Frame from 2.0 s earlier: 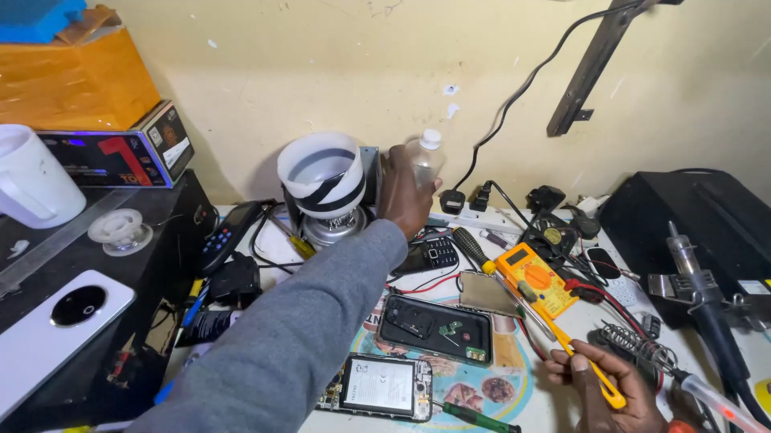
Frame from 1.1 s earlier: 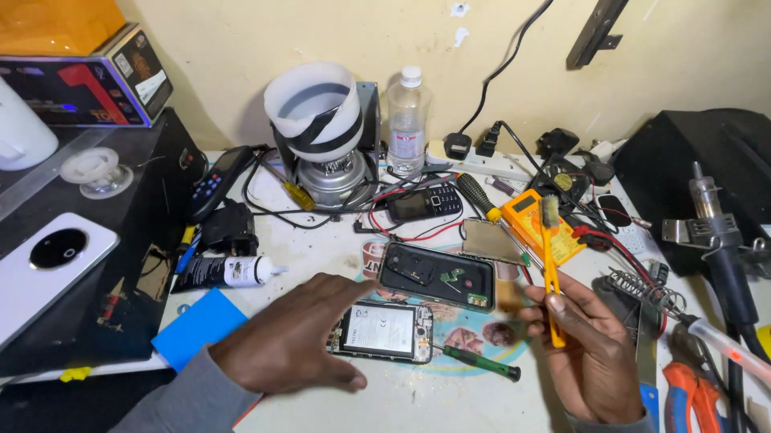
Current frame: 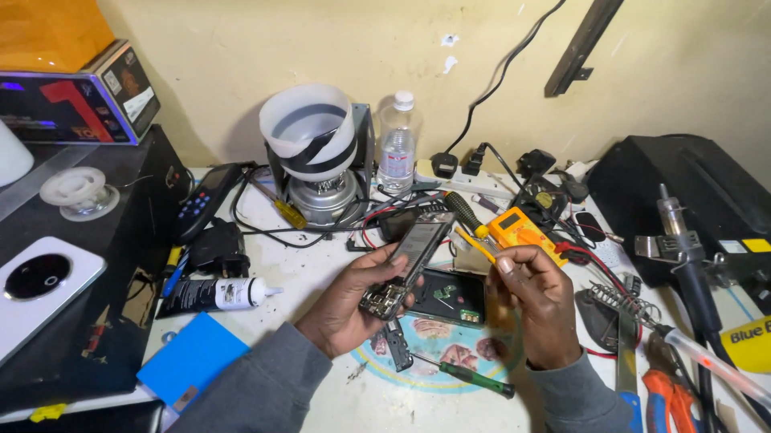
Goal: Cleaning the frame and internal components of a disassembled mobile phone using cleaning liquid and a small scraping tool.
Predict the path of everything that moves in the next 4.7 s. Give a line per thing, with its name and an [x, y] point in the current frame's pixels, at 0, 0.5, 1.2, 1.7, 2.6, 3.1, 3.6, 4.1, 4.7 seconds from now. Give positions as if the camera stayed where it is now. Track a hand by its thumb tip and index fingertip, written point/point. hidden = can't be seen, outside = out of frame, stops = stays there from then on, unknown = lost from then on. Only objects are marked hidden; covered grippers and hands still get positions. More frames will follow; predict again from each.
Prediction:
disassembled smartphone: [407, 265] [410, 277] [412, 276] [418, 274] [419, 277] [423, 280] stops
small orange-handled brush: [477, 247] [456, 270] [463, 260] [438, 292] [468, 261] [516, 285] [479, 354] [487, 356] [514, 316]
left hand: [405, 266]/[417, 245] [414, 269]/[427, 258] [414, 272]/[421, 262] [418, 274]/[422, 266] [416, 274]/[430, 261] [417, 278]/[438, 253] [417, 278]/[428, 245] [416, 280]/[429, 243] [423, 279]/[433, 238]
right hand: [503, 262]/[497, 261] [476, 273]/[491, 274] [481, 264]/[498, 266] [457, 290]/[470, 286] [488, 268]/[494, 270] [446, 300]/[456, 281] [436, 304]/[440, 295] [441, 309]/[444, 304] [445, 296]/[453, 299]

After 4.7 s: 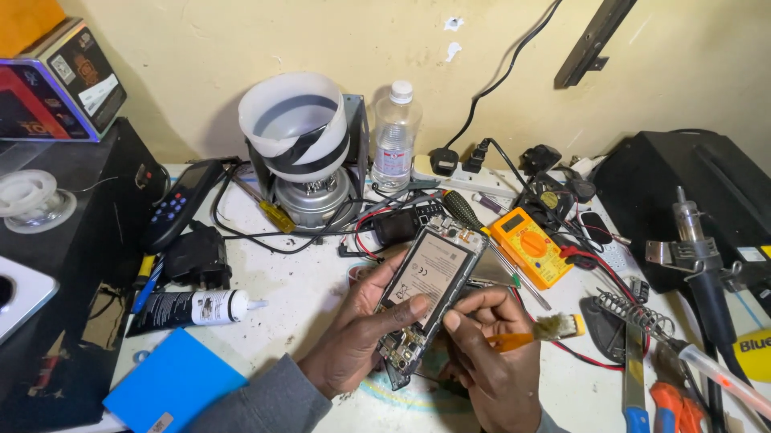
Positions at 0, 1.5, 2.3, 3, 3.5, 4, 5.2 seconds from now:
disassembled smartphone: [431, 292] [421, 305] [401, 280] [411, 284] [414, 287] [406, 283] [405, 280]
small orange-handled brush: [528, 336] [515, 334] [404, 425] stops
left hand: [429, 300]/[438, 248] [416, 310]/[438, 268] [400, 281]/[410, 250] [416, 301]/[392, 234] [420, 300]/[395, 236] [411, 290]/[393, 239] [412, 289]/[388, 233]
right hand: [451, 312]/[460, 315] [435, 314]/[438, 307] [413, 396]/[411, 369] [434, 307]/[432, 312] [446, 301]/[442, 313] [433, 320]/[435, 300] [441, 311]/[432, 305]

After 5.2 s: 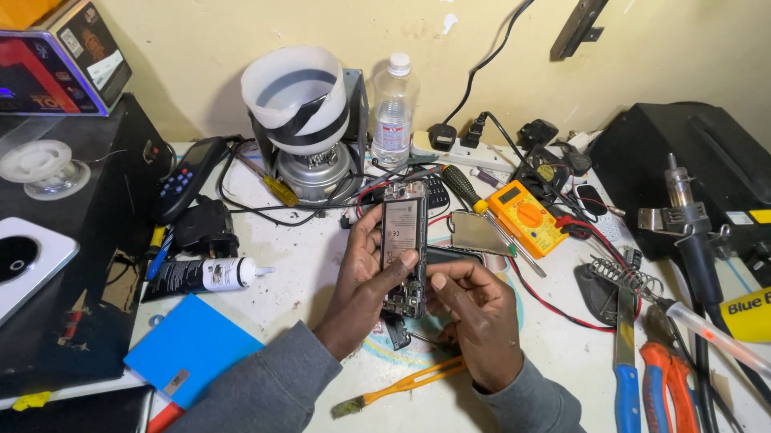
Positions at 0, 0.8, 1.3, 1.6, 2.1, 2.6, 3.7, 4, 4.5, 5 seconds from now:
disassembled smartphone: [404, 248] [408, 250] [397, 237] [419, 243] [393, 264] [396, 259] [417, 277] stops
left hand: [410, 254]/[387, 205] [407, 252]/[400, 211] [392, 238]/[392, 208] [338, 206]/[441, 234] [401, 269]/[415, 223] [410, 273]/[408, 217] [438, 291]/[442, 215] [438, 297]/[443, 218] stops
right hand: [438, 277]/[430, 273] [432, 277]/[434, 290] [418, 293]/[427, 277] [483, 249]/[481, 231] [475, 260]/[475, 244] [445, 287]/[454, 278] [460, 268]/[477, 267] [457, 267]/[471, 268] stops

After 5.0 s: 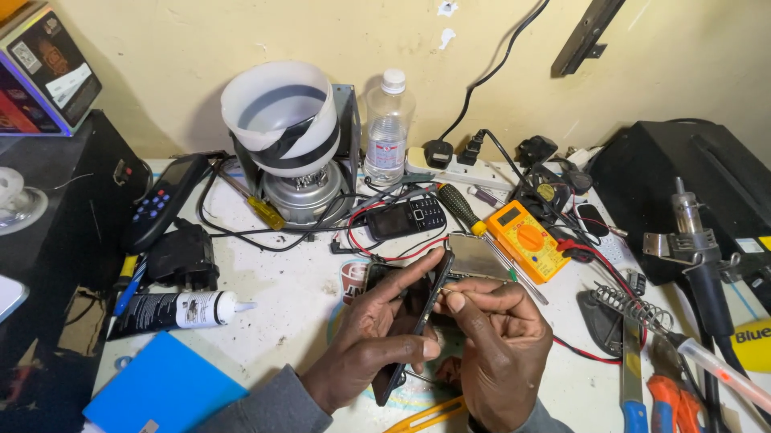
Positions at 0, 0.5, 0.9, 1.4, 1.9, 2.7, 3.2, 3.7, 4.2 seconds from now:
disassembled smartphone: [414, 322] [411, 321] [410, 319] [412, 320] [410, 320] [380, 290] [379, 290] [374, 296] [368, 288]
left hand: [435, 347]/[443, 251] [431, 343]/[440, 248] [428, 342]/[439, 245] [432, 342]/[441, 248] [432, 345]/[441, 246] [398, 300]/[390, 217] [396, 293]/[386, 219] [396, 297]/[384, 221] [391, 288]/[372, 212]
right hand: [458, 299]/[472, 306] [446, 309]/[466, 316] [448, 307]/[469, 314] [448, 308]/[467, 313] [451, 302]/[466, 310] [419, 356]/[407, 352] [595, 254]/[566, 202] [526, 257]/[521, 230] [485, 279]/[490, 270]

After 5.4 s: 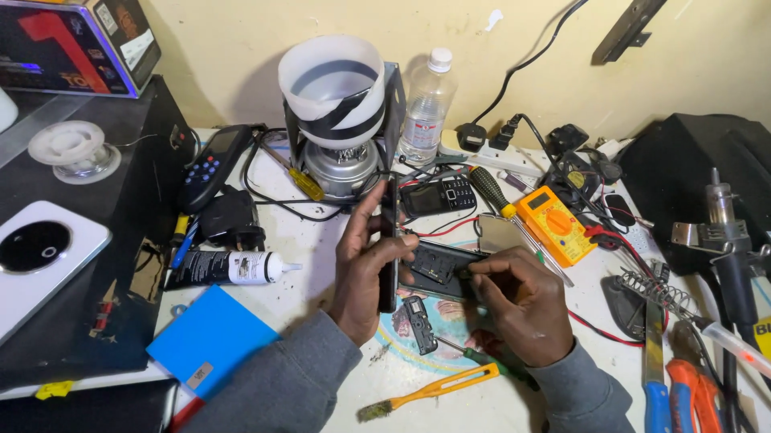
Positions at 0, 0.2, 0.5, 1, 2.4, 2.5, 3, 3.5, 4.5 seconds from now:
disassembled smartphone: [389, 244] [414, 263] [440, 282] [445, 283] [454, 285] [452, 286] [439, 223] [440, 233] [443, 258]
black and white glue tube: [227, 268] [227, 268] [227, 268] [227, 268] [227, 268] [227, 268] [227, 268] [260, 228] [462, 232]
left hand: [410, 239]/[384, 182] [443, 267]/[425, 192] [468, 296]/[449, 213] [473, 305]/[454, 214] [458, 288]/[483, 231] [459, 289]/[481, 232] [433, 267]/[430, 219] [416, 248]/[400, 228] [466, 273]/[461, 200]
right hand: [477, 274]/[473, 269] [474, 279]/[471, 271] [471, 286]/[465, 277] [475, 277]/[472, 285] [472, 287]/[469, 294] [469, 286]/[467, 294] [310, 286]/[311, 289] [337, 246]/[317, 250] [508, 261]/[488, 283]

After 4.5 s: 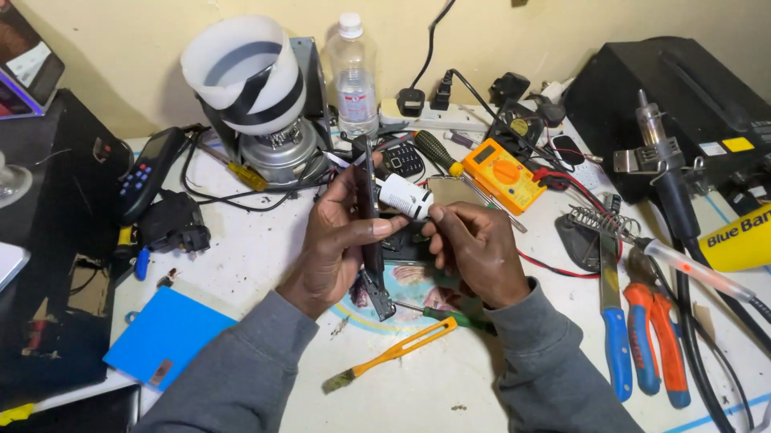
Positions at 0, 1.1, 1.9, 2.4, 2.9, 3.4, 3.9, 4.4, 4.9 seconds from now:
disassembled smartphone: [369, 216] [371, 218] [360, 219] [381, 243] [374, 239] [368, 235] [357, 236] [365, 243] [369, 242]
black and white glue tube: [392, 190] [394, 191] [400, 199] [428, 210] [514, 189] [511, 207] [476, 228] [479, 232] [483, 232]
left hand: [389, 226]/[381, 158] [384, 222]/[380, 161] [362, 225]/[386, 165] [393, 257]/[405, 184] [386, 237]/[374, 167] [370, 217]/[380, 172] [350, 198]/[390, 235] [357, 200]/[408, 227] [357, 203]/[376, 167]
right hand: [436, 209]/[425, 235] [432, 220]/[439, 208] [440, 239]/[436, 191] [444, 217]/[438, 225] [481, 203]/[458, 193] [457, 216]/[448, 191] [416, 234]/[413, 216] [412, 233]/[429, 213] [418, 245]/[412, 226]

